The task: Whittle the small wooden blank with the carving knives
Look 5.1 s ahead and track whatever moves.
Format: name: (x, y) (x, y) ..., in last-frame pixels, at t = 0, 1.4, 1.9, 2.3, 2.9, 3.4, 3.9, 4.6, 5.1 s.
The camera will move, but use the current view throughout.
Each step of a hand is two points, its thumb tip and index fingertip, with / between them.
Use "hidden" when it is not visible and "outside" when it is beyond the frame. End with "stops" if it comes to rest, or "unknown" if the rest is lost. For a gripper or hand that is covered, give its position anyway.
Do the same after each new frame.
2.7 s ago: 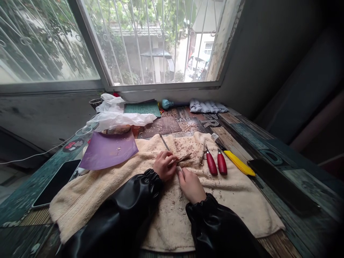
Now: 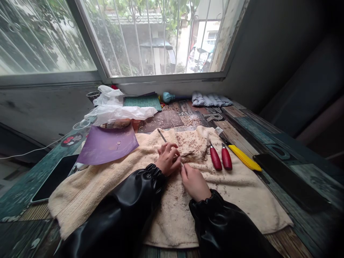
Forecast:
small wooden blank: (184, 155) (180, 151) (180, 150) (181, 152) (177, 150) stops
long thin metal file: (179, 161) (176, 152) (176, 155) (179, 158) (181, 161) (181, 162) (181, 162) (184, 162) (184, 163)
left hand: (180, 158)/(179, 157) (174, 156)/(175, 154) (173, 157)/(173, 155) (175, 159)/(175, 158) (171, 156)/(171, 156) (172, 156)/(171, 155) stops
right hand: (183, 168)/(181, 173) (182, 159)/(181, 165) (184, 165)/(184, 172) (187, 167)/(187, 174) (191, 172)/(191, 181) (188, 171)/(187, 178) (187, 172)/(187, 178) (193, 171)/(192, 176) (206, 167)/(203, 171)

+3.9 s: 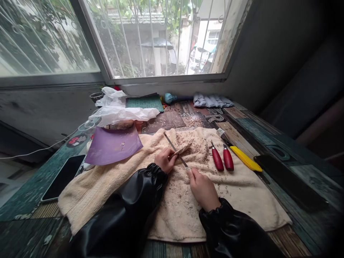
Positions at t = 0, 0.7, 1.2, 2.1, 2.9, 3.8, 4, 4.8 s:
right hand: (190, 172)/(190, 178) (197, 171)/(195, 176) (209, 168)/(206, 171) (206, 184)/(206, 187) (212, 168)/(211, 163) (213, 167)/(211, 161) (218, 170)/(216, 169) (222, 185)/(224, 189)

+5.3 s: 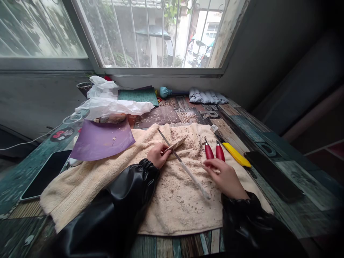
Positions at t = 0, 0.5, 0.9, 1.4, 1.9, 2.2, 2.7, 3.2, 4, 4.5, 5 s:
right hand: (206, 168)/(203, 164) (207, 173)/(206, 175) (211, 179)/(208, 178) (211, 166)/(210, 165) (205, 159)/(201, 154) (207, 164)/(205, 163) (210, 180)/(211, 185) (209, 165)/(212, 167) (209, 165)/(208, 165) (213, 194)/(210, 196) (207, 154)/(206, 155)

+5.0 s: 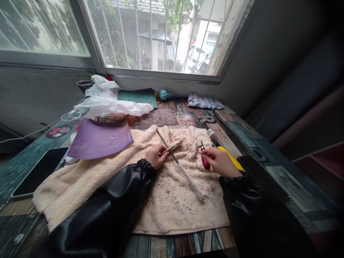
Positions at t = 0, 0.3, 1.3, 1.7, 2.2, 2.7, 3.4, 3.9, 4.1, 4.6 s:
right hand: (202, 157)/(202, 158) (207, 194)/(202, 193) (198, 156)/(199, 159) (202, 168)/(204, 171) (212, 190)/(208, 188) (213, 181)/(215, 185) (209, 170)/(210, 173) (208, 180)/(209, 180) (208, 179)/(209, 180) (210, 172)/(210, 175)

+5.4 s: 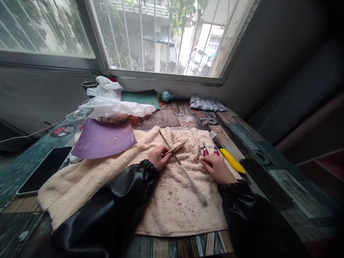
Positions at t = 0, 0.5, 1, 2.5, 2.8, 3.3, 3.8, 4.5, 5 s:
right hand: (201, 162)/(199, 162) (206, 169)/(206, 170) (203, 171)/(203, 173) (203, 169)/(202, 171) (203, 157)/(201, 157) (201, 173)/(200, 173) (202, 159)/(205, 162) (199, 166)/(199, 168) (204, 165)/(202, 166)

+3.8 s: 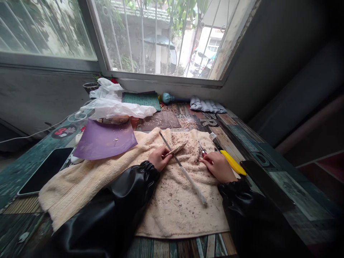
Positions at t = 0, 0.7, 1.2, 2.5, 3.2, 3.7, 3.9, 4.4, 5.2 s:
right hand: (202, 161)/(205, 164) (200, 168)/(200, 170) (204, 167)/(203, 168) (201, 173)/(202, 176) (202, 159)/(205, 163) (204, 174)/(204, 176) (206, 170)/(205, 172) (196, 168)/(195, 168) (196, 169)/(196, 171)

